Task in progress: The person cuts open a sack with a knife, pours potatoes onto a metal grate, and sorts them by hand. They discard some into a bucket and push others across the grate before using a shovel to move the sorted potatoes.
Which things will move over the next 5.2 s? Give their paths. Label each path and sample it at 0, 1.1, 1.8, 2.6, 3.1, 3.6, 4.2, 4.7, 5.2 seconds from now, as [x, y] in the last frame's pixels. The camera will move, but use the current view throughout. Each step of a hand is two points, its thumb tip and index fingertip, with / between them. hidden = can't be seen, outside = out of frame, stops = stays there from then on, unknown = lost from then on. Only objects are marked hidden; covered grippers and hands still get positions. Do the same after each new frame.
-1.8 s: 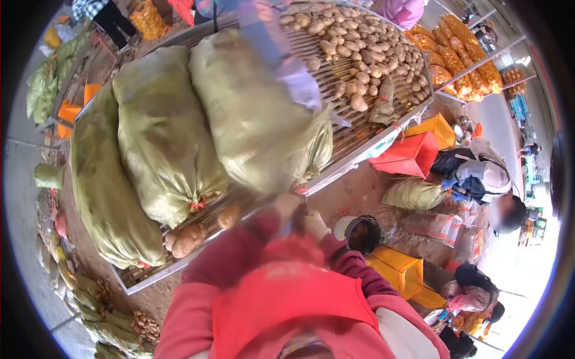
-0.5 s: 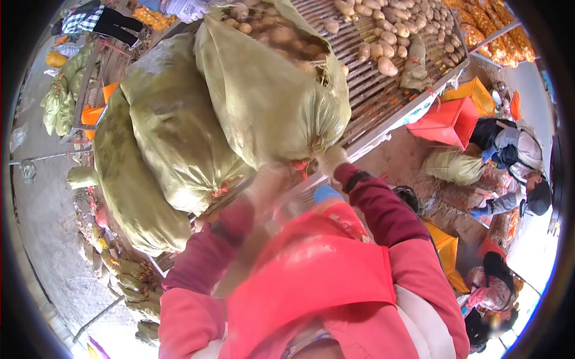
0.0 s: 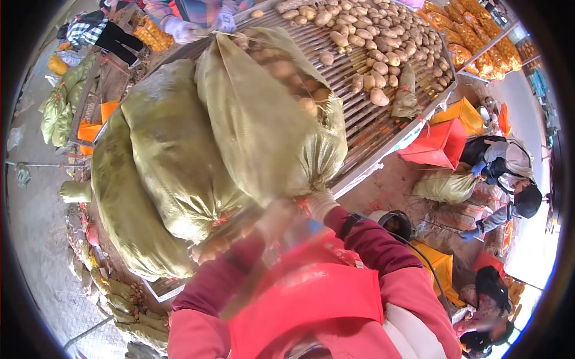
green woven sack of potatoes: [270, 117] [270, 108] [273, 108] [272, 120] [269, 115] [269, 127] [262, 122] [265, 127] [270, 130]
knife with a curved blade: hidden [358, 140] [334, 135] [343, 171] [347, 181] [350, 192] [342, 183] [314, 214] [337, 251]
left hand: [298, 210]/[299, 204] [313, 135]/[314, 125] [312, 141]/[309, 138] [279, 187]/[281, 181] [285, 177]/[284, 176] [268, 206]/[265, 203] [261, 206]/[260, 200] [278, 215]/[276, 210] [241, 217]/[237, 212]
right hand: [302, 205]/[300, 204] [373, 161]/[369, 154] [355, 144]/[356, 140] [366, 175]/[367, 173] [324, 180]/[323, 176] [374, 195]/[374, 191] [350, 209]/[351, 196] [319, 229]/[322, 221] [339, 262]/[344, 253]

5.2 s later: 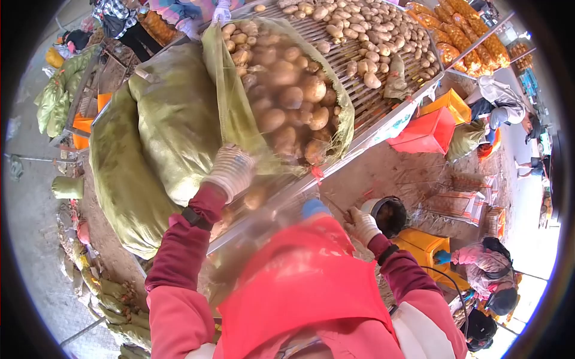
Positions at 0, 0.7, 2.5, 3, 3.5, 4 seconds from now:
green woven sack of potatoes: [277, 99] [272, 104] [279, 91] [276, 87] [282, 79] [290, 49]
left hand: [250, 171]/[246, 166] [249, 167]/[247, 158] [265, 181]/[264, 163] [267, 195]/[258, 183] [270, 151]/[266, 153] [291, 88]/[290, 92]
right hand: [346, 224]/[350, 216] [290, 192]/[291, 189] [324, 169]/[328, 159] [328, 168]/[328, 158] [341, 132]/[336, 133] [358, 90]/[354, 88]

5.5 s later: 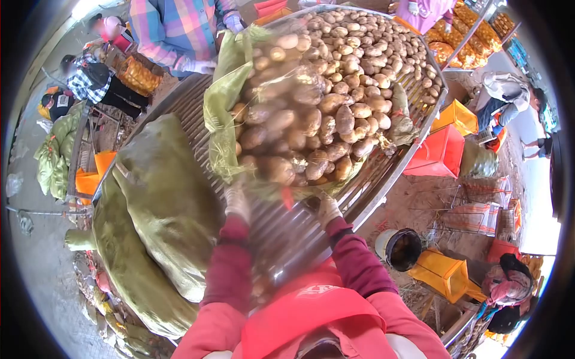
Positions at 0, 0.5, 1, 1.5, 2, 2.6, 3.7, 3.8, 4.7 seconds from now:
green woven sack of potatoes: [287, 117] [285, 122] [282, 119] [286, 129] [281, 133] [288, 133] [276, 136] stops
small rotten potato with pale patches: hidden hidden hidden hidden hidden [384, 142] [428, 239] hidden hidden
left hand: [245, 187]/[242, 177] [237, 194]/[233, 189] [262, 191]/[250, 182] [252, 196]/[242, 184] [255, 219]/[244, 213] [235, 217]/[233, 219] [230, 217]/[234, 217] [235, 218]/[238, 220] [248, 212]/[241, 207]
right hand: [316, 189]/[313, 190] [305, 194]/[305, 191] [302, 197]/[305, 192] [303, 205]/[304, 203] [317, 213]/[314, 210] [383, 151]/[394, 136] [433, 242]/[440, 240] [426, 242]/[432, 238] [328, 122]/[333, 101]

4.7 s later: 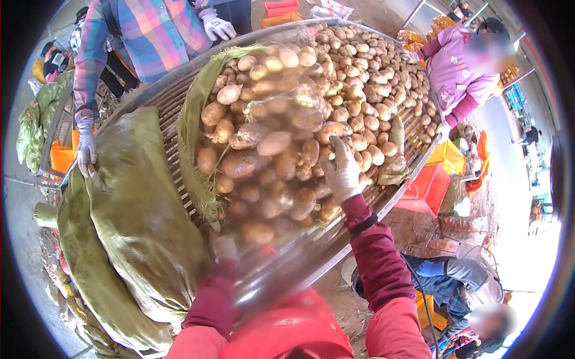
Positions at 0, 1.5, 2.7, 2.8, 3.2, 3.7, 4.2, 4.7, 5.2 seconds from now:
large muddy brown potato: [307, 119] hidden [302, 111] [310, 108] [336, 100] [392, 233] [398, 327] hidden hidden
left hand: [219, 233]/[212, 226] [232, 215]/[231, 221] [217, 237]/[211, 248] [215, 235]/[212, 247] [218, 236]/[217, 242] [217, 226]/[215, 222] [209, 239]/[203, 222] [215, 244]/[214, 238] [224, 231]/[219, 229]
right hand: [323, 158]/[334, 136] [308, 123]/[316, 84] [302, 116]/[311, 84] [307, 110]/[313, 87] [357, 98]/[341, 92] [414, 235]/[394, 213] [412, 329]/[406, 316] [354, 311]/[351, 307] [334, 259]/[335, 252]

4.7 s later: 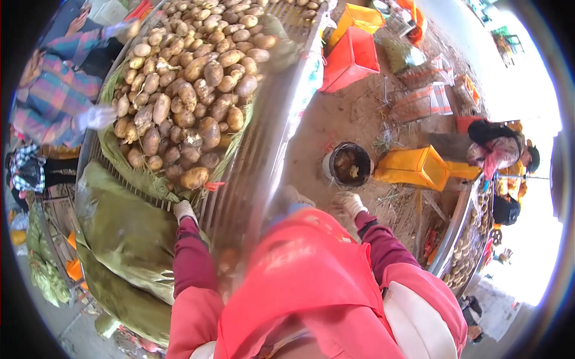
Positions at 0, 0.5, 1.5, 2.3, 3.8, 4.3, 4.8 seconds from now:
damaged potato with yellowish flesh: hidden hidden [230, 136] [228, 134] [304, 93] [337, 159] hidden
left hand: [187, 214]/[184, 210] [189, 200]/[187, 202] [187, 203]/[184, 202] [199, 206]/[195, 207] [202, 204]/[196, 204] [203, 208]/[199, 206] [199, 205]/[201, 206]
right hand: [337, 195]/[334, 193] [263, 156]/[262, 149] [219, 137]/[217, 120] [219, 146]/[221, 128] [302, 100]/[305, 85] [367, 141]/[377, 136] [175, 124]/[157, 96]

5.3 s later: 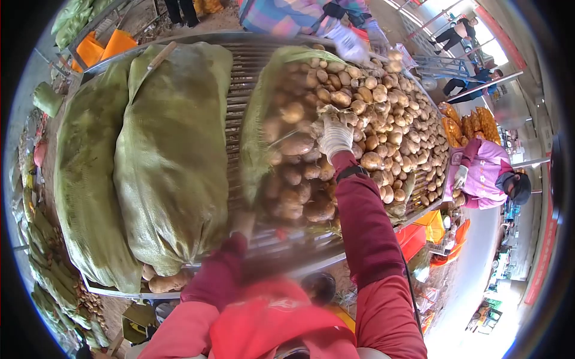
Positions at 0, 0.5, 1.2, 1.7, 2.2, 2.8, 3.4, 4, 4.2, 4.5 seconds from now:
blemished brown potato: [318, 128] [332, 136] [379, 314] hidden hidden hidden hidden hidden hidden hidden
left hand: [247, 211]/[248, 215] [248, 213]/[249, 214] [237, 216]/[236, 203] [233, 208]/[235, 207] [243, 215]/[244, 215] [247, 219]/[248, 218] [247, 216]/[242, 219] [242, 217]/[243, 218] [239, 217]/[240, 217] [237, 215]/[239, 215]
right hand: [320, 138]/[324, 114] [326, 146]/[338, 128] [371, 314]/[376, 314] [364, 286]/[368, 281] [348, 158]/[362, 138] [326, 156]/[330, 151] [338, 135]/[352, 122] [388, 185]/[402, 173] [377, 200]/[391, 187] [372, 204]/[388, 188]

